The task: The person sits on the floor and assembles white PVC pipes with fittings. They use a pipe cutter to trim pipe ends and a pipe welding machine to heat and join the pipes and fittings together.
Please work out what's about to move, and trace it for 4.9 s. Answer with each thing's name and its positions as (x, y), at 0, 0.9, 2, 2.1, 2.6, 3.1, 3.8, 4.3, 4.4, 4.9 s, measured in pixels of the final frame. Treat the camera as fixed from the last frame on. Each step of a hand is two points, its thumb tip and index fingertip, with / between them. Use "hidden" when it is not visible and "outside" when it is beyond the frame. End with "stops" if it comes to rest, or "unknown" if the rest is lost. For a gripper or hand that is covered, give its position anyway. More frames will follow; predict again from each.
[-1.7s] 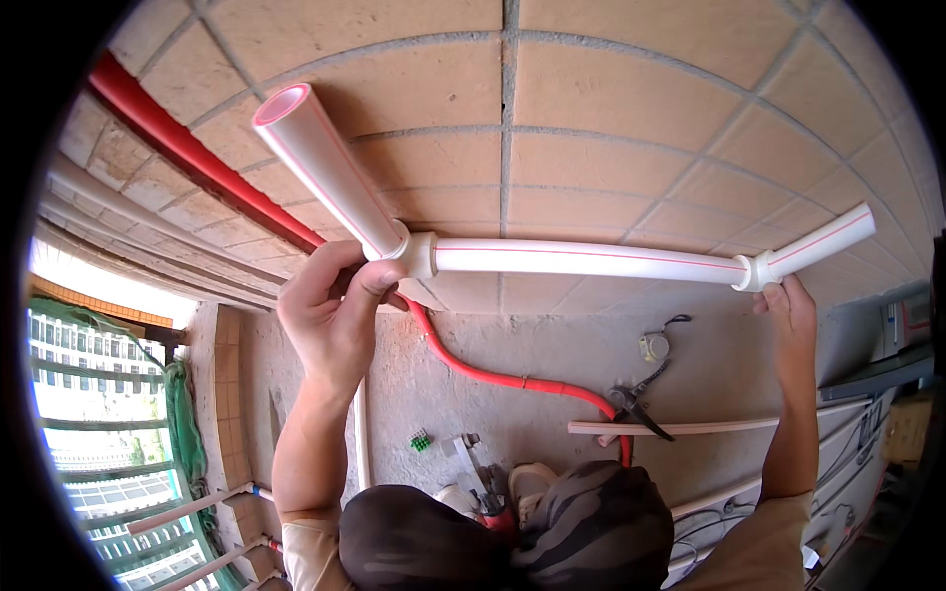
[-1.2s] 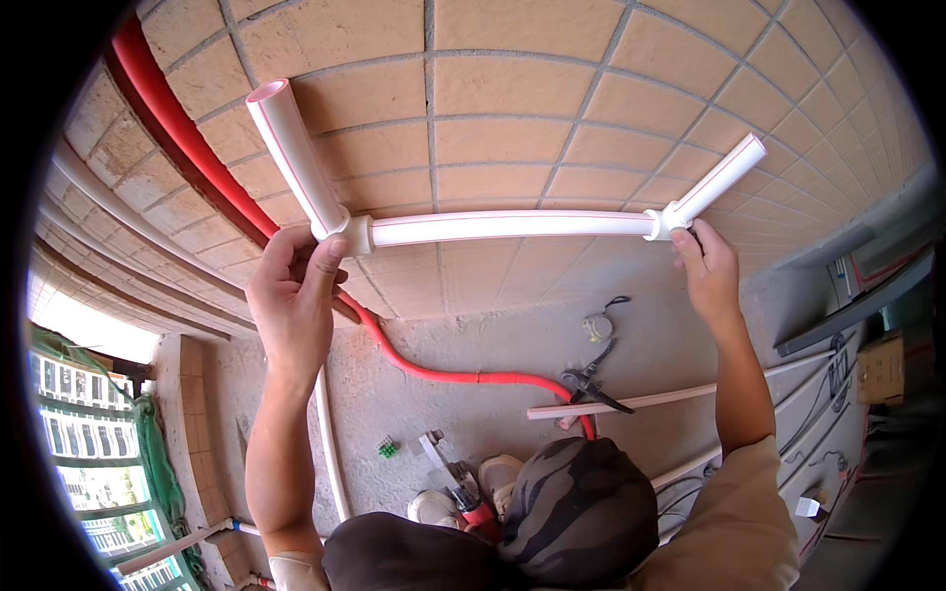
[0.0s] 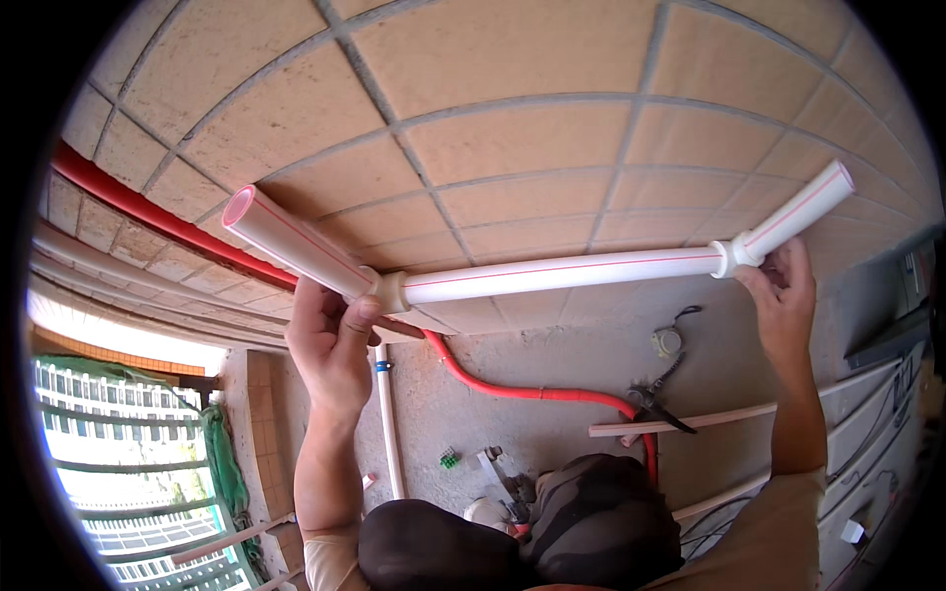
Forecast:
U-shaped white pipe assembly: (569, 272) (612, 437) (568, 280) (568, 276) (555, 274) (588, 317) (624, 418) (612, 432) (609, 434) (596, 443)
left hand: (364, 292)/(355, 273) (399, 475)/(389, 469) (350, 291)/(335, 282) (345, 298)/(332, 287) (351, 312)/(328, 296) (327, 324)/(308, 315) (669, 568)/(649, 566) outside/(635, 582) outside/(643, 577) outside/(639, 585)
right hand: (745, 264)/(755, 239) (765, 350)/(748, 347) (779, 228)/(784, 205) (782, 228)/(781, 207) (776, 244)/(790, 206) (771, 247)/(770, 223) (649, 288)/(657, 307) (641, 301)/(648, 318) (634, 300)/(641, 315) (619, 310)/(626, 318)

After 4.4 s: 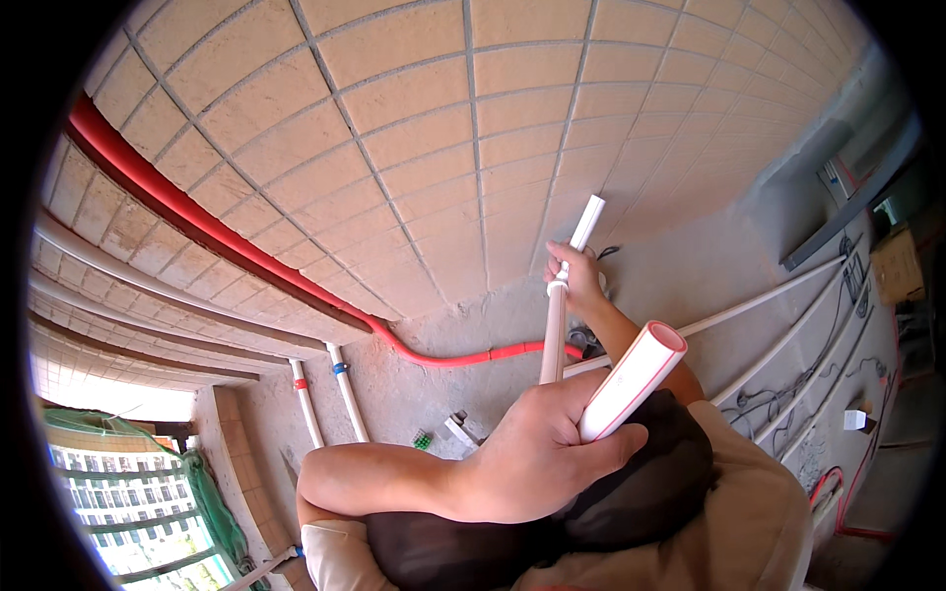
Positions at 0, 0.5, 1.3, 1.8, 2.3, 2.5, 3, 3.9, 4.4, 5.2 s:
U-shaped white pipe assembly: (554, 343) (544, 355) (305, 520) (338, 522) outside (365, 574) (330, 515) (320, 456) (331, 485) (319, 518)
clear printed plastic bag: hidden hidden outside outside outside outside outside outside outside (355, 585)
left hand: (637, 444)/(624, 430) (628, 463)/(622, 434) (304, 572)/(313, 577) outside/(376, 574) outside outside outside outside outside outside
right hand: (552, 244)/(562, 255) (542, 257)/(550, 263) (309, 393)/(328, 378) (318, 450)/(315, 433) (336, 519)/(294, 520) (331, 499)/(331, 487) (335, 455)/(335, 442) (347, 396)/(349, 385) (349, 413)/(342, 405) (363, 547)/(361, 566)

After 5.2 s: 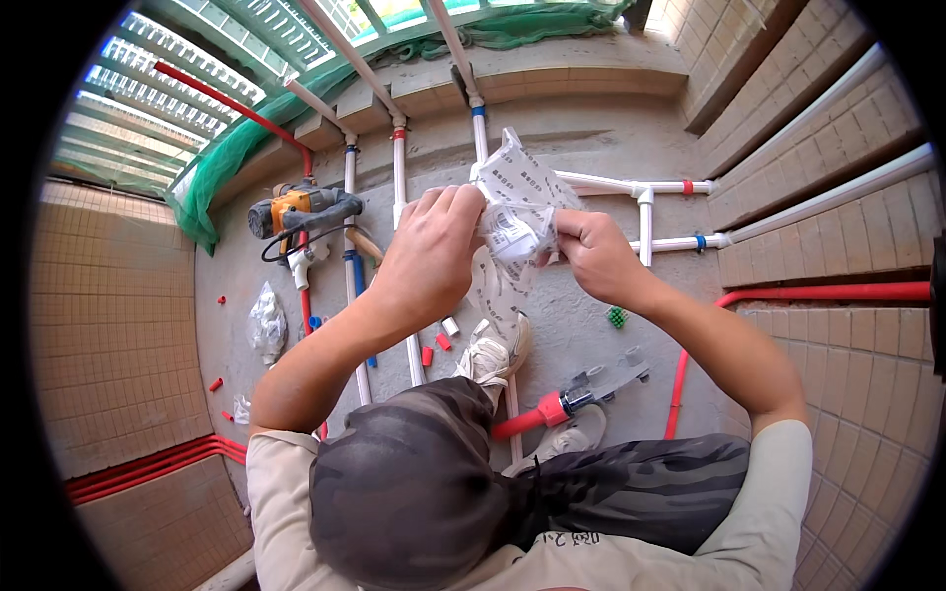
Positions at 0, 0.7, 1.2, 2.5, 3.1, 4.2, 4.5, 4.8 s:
U-shaped white pipe assembly: (588, 182) (588, 182) (588, 182) (588, 182) (588, 182) (590, 184) (637, 207) (701, 234)
clear printed plastic bag: (517, 229) (539, 239) (516, 237) (327, 427) hidden hidden hidden hidden
white elbow pipe fitting: (511, 236) (547, 212) (531, 212) (686, 318) (687, 375) (721, 476) (705, 427) hidden
left hand: (466, 240)/(468, 212) (541, 260)/(520, 225) (496, 231)/(494, 223) (412, 284)/(409, 269) (600, 434)/(601, 427) (626, 228)/(642, 229) (672, 249)/(674, 245) (702, 303)/(704, 293)
right hand: (554, 244)/(524, 230) (570, 247)/(556, 231) (562, 240)/(542, 213) (666, 324)/(670, 322) (682, 384)/(683, 363) (704, 509)/(723, 431) (701, 423)/(696, 399) (695, 343)/(725, 338)

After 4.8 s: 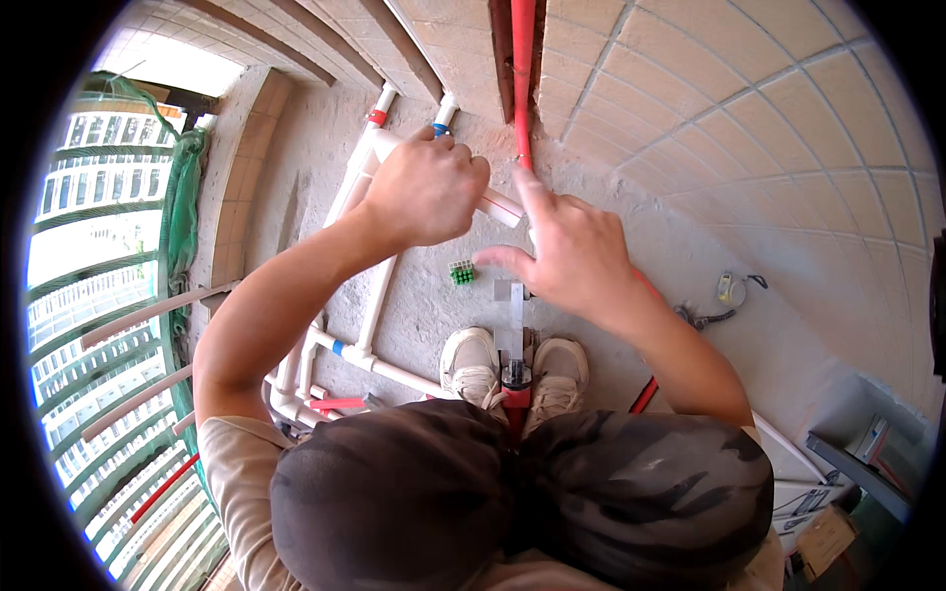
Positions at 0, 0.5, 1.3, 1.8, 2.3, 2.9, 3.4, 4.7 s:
U-shaped white pipe assembly: (340, 207) (376, 237) (246, 279) (270, 245) (186, 303) (244, 260) (258, 272) (335, 254)
white elbow pipe fitting: hidden hidden (557, 277) (568, 294) (577, 286) (587, 304) (477, 304) (542, 342)
left hand: (469, 196)/(459, 187) (475, 240)/(477, 229) (368, 194)/(357, 194) (343, 177)/(325, 187) (300, 248)/(297, 248) (389, 280)/(379, 285) (459, 308)/(452, 305) (459, 362)/(437, 349)
right hand: (493, 248)/(524, 190) (506, 267)/(517, 266) (535, 253)/(532, 262) (560, 298)/(556, 281) (569, 301)/(567, 279) (579, 321)/(579, 282) (463, 311)/(487, 308) (544, 353)/(543, 329)

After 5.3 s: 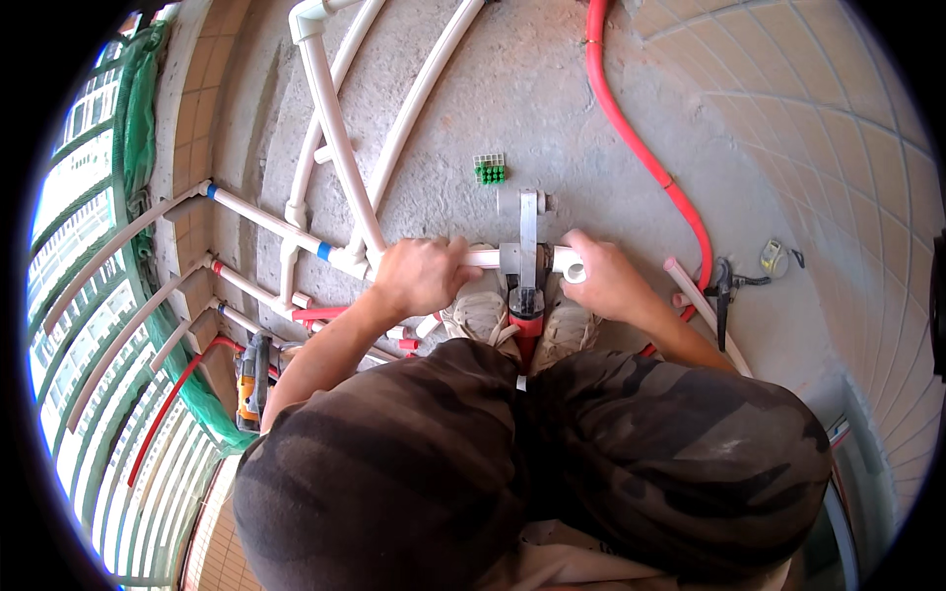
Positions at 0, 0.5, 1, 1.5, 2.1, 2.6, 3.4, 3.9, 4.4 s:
U-shaped white pipe assembly: (337, 140) (327, 142) (341, 132) (339, 138) (341, 140) (341, 136) (341, 130) (318, 139) (305, 145)
white elbow pipe fitting: (569, 263) (577, 262) (571, 264) (570, 264) (566, 268) (568, 266) (568, 270) (568, 288) (563, 291)
left hand: (475, 273)/(451, 257) (472, 273)/(447, 258) (479, 271)/(453, 256) (482, 274)/(454, 258) (487, 278)/(463, 261) (486, 278)/(461, 263) (408, 245)/(404, 247) (402, 259)/(399, 264) (398, 262)/(395, 269)
right hand: (568, 279)/(567, 250) (577, 277)/(576, 253) (571, 275)/(569, 252) (567, 273)/(565, 254) (565, 276)/(561, 258) (560, 291)/(562, 259) (567, 292)/(563, 274) (564, 308)/(562, 280) (561, 311)/(561, 283)

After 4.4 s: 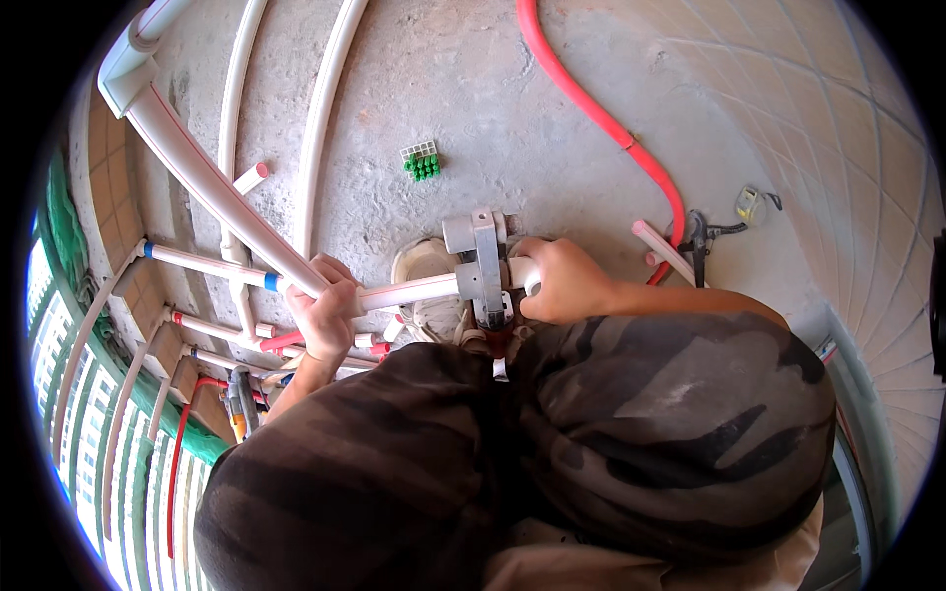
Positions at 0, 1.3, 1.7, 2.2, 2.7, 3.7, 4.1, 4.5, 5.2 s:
U-shaped white pipe assembly: (214, 192) (217, 194) (225, 174) (258, 144) (256, 156) (257, 156) (251, 165) (100, 327) (106, 341)
white elbow pipe fitting: (525, 273) (517, 269) (517, 263) (526, 261) (526, 258) (526, 269) (524, 273) (529, 260) (646, 242)
left hand: (343, 287)/(343, 294) (341, 288)/(338, 291) (342, 282)/(343, 285) (350, 269)/(351, 268) (350, 271)/(352, 270) (358, 254)/(353, 266) (354, 250)/(350, 264) (198, 305)/(208, 323) (249, 363)/(273, 345)
right hand: (526, 296)/(521, 264) (521, 289)/(519, 261) (521, 286)/(520, 255) (525, 284)/(521, 255) (526, 284)/(524, 259) (520, 288)/(513, 250) (518, 284)/(511, 253) (529, 279)/(521, 253) (629, 247)/(636, 221)

